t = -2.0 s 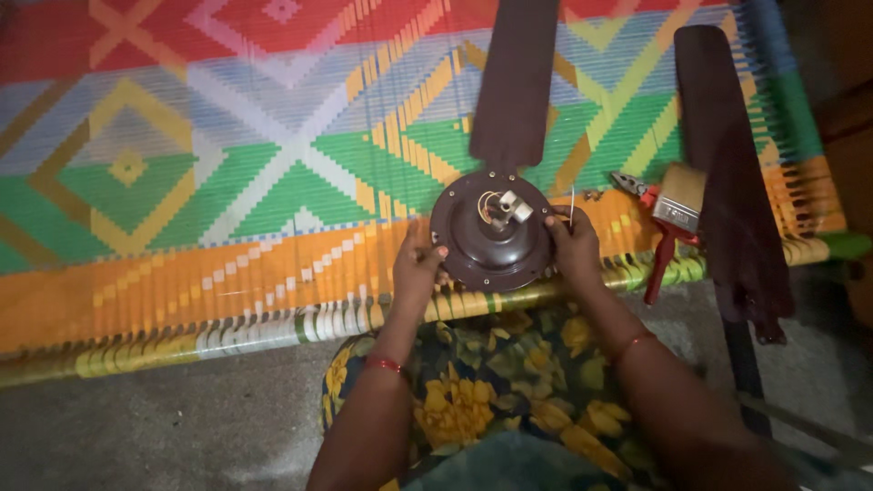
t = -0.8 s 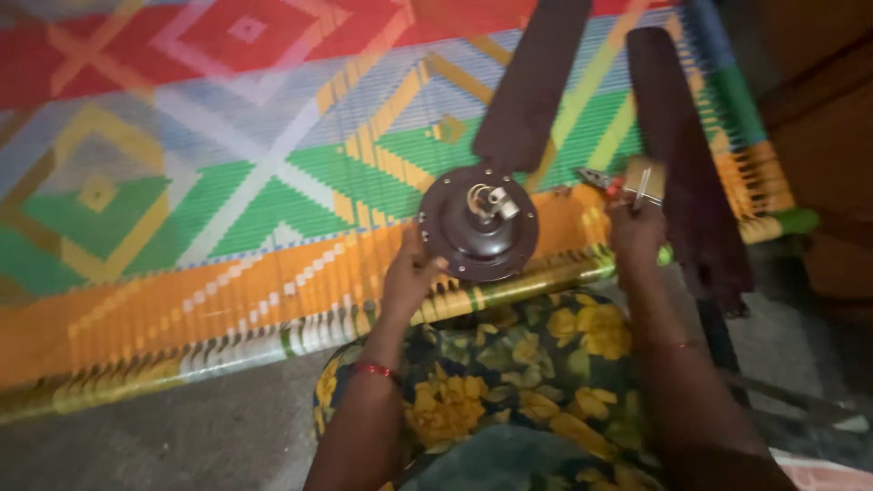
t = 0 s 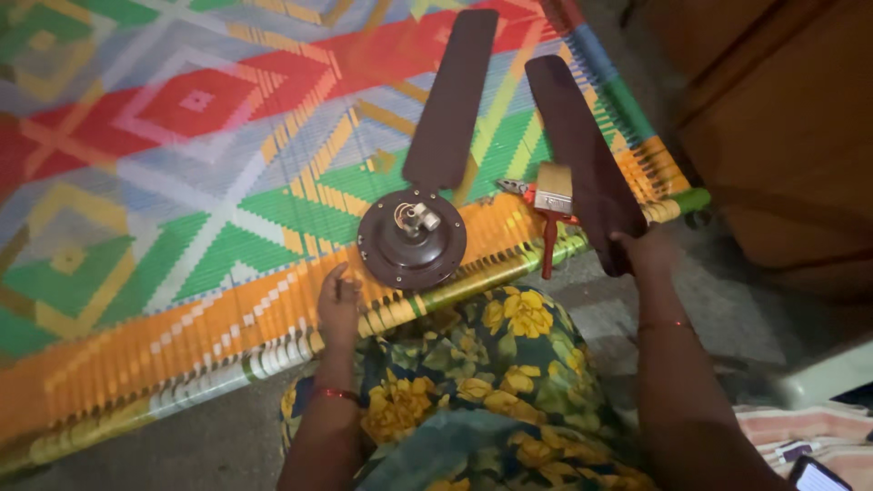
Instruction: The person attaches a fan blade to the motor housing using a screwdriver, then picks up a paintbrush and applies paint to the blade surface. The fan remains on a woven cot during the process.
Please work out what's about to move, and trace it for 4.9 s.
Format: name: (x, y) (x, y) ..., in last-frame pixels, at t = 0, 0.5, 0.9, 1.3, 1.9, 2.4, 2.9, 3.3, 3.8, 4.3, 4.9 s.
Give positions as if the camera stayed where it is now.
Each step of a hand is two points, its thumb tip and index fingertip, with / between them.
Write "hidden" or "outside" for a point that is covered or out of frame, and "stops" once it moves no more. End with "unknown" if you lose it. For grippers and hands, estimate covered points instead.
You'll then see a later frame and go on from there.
glossy brown fan blade: (584, 161) (594, 157) (598, 162) (622, 137) (396, 154) (284, 308) (256, 319) (276, 320) (279, 313) (282, 313) (289, 315)
red-handled paintbrush: (551, 215) (551, 215) (551, 215) (551, 215) (551, 215) (551, 215) (551, 215) (553, 200) (546, 209) (503, 279) (522, 288)
black-handled screwdriver: hidden hidden hidden (759, 187) (627, 303) (522, 283) (468, 273) (475, 278) stops
left hand: (348, 280)/(346, 265) (335, 301)/(335, 285) (329, 311)/(330, 294) (332, 313)/(333, 294) (357, 318)/(377, 277) (328, 330)/(330, 316) (308, 336)/(319, 329) (307, 331)/(314, 322) (314, 327)/(329, 316) (330, 329)/(341, 321) (340, 326)/(356, 321)
right hand: (612, 235)/(647, 229) (616, 218)/(653, 214) (625, 211)/(647, 220) (678, 183)/(694, 177) (564, 259)/(568, 243) (491, 265)/(493, 256) (503, 250)/(491, 230) (542, 243)/(532, 219) (543, 233)/(535, 215) (519, 292)/(522, 263) (515, 300)/(530, 289)

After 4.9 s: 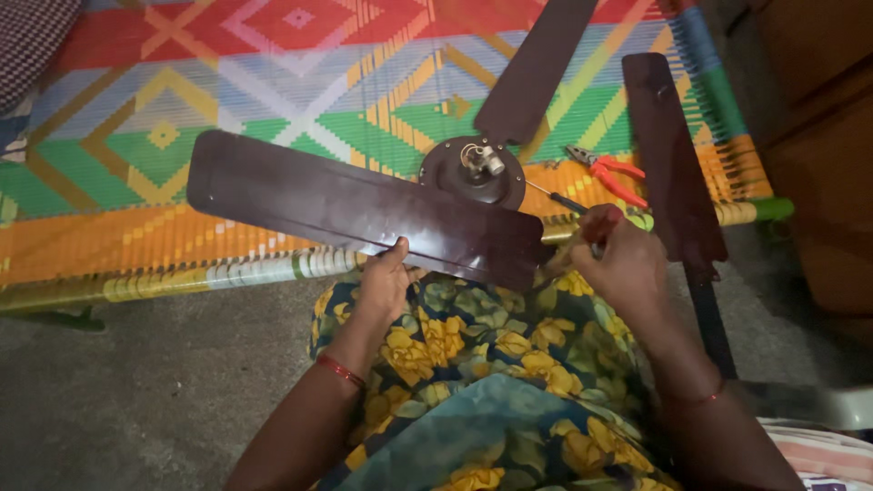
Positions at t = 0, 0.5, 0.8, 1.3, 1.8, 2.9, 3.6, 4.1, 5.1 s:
glossy brown fan blade: (366, 210) (369, 208) (375, 213) (378, 210) (378, 205) (379, 207) (381, 207) stops
red-handled paintbrush: (584, 239) (533, 269) (598, 242) (499, 287) (502, 289) (497, 326) (550, 273) (603, 242) (503, 316)
left hand: (403, 238)/(416, 241) (408, 239)/(419, 242) (412, 240)/(421, 234) (401, 237)/(421, 234) (390, 233)/(418, 232) (388, 231)/(421, 230) (391, 231)/(424, 226) (392, 231)/(412, 228) (372, 231)/(417, 229)
right hand: (578, 243)/(595, 236) (556, 269)/(547, 250) (601, 234)/(591, 226) (517, 328)/(504, 302) (502, 335)/(490, 309) (509, 341)/(508, 330) (563, 278)/(558, 262) (606, 235)/(614, 224) (527, 335)/(519, 323)

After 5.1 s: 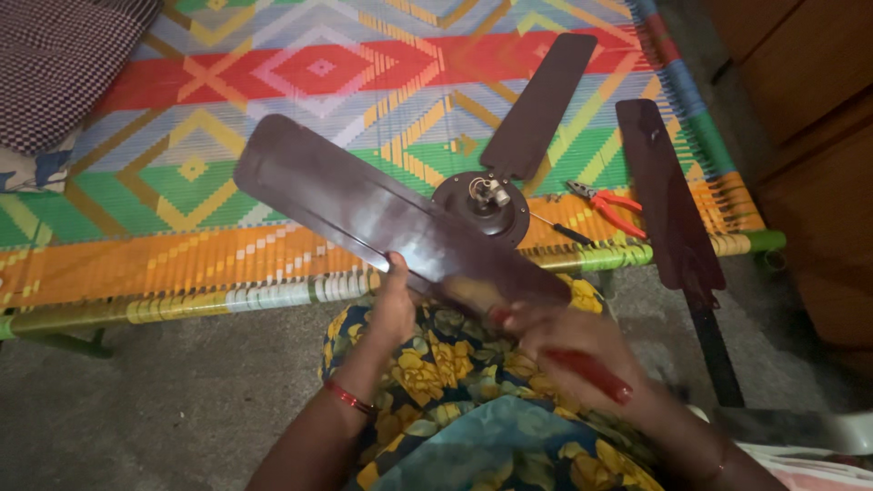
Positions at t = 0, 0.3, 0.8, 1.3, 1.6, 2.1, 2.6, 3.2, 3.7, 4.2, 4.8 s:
glossy brown fan blade: (401, 228) (407, 231) (410, 212) (451, 234) (445, 229) (438, 221) (440, 239) (442, 226) (433, 229) (423, 228) (451, 241)
red-handled paintbrush: (518, 327) (574, 271) (499, 290) (384, 193) (408, 171) (624, 312) (388, 184) (594, 295) (576, 244) (707, 230) (570, 171)
left hand: (389, 254)/(429, 255) (381, 250)/(404, 250) (384, 258)/(457, 256) (484, 293)/(481, 257) (486, 294)/(480, 261) (476, 290)/(479, 271) (471, 290)/(473, 270) (473, 294)/(463, 284) (475, 302)/(478, 290) (466, 289)/(469, 275) (483, 295)/(488, 276)
right hand: (540, 348)/(533, 336) (562, 313)/(560, 297) (523, 332)/(512, 322) (436, 254)/(422, 233) (456, 223)/(447, 211) (613, 331)/(592, 320) (419, 234)/(406, 216) (629, 331)/(610, 320) (627, 291)/(609, 275) (729, 268)/(713, 255) (592, 191)/(588, 178)

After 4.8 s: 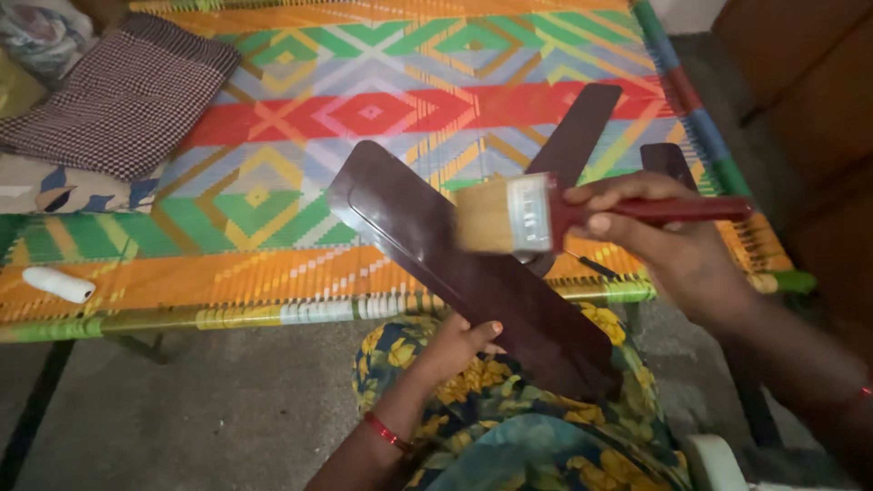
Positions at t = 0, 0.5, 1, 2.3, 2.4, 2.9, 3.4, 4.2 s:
glossy brown fan blade: (471, 270) (476, 264) (451, 243) (452, 278) (450, 272) stops
red-handled paintbrush: (573, 211) (497, 181) (632, 211) (574, 336) (568, 327) (575, 289) (649, 332) (682, 328)
left hand: (498, 323)/(504, 304) (503, 320)/(510, 306) (483, 297)/(483, 285) (409, 270)/(420, 270) (403, 267)/(417, 269) (401, 263)/(416, 252) stops
right hand: (592, 229)/(589, 218) (526, 188)/(517, 175) (626, 227)/(621, 214) (531, 364)/(524, 337) (536, 343)/(539, 322) (584, 300)/(586, 284) (629, 318)/(641, 314) (668, 314)/(675, 324)

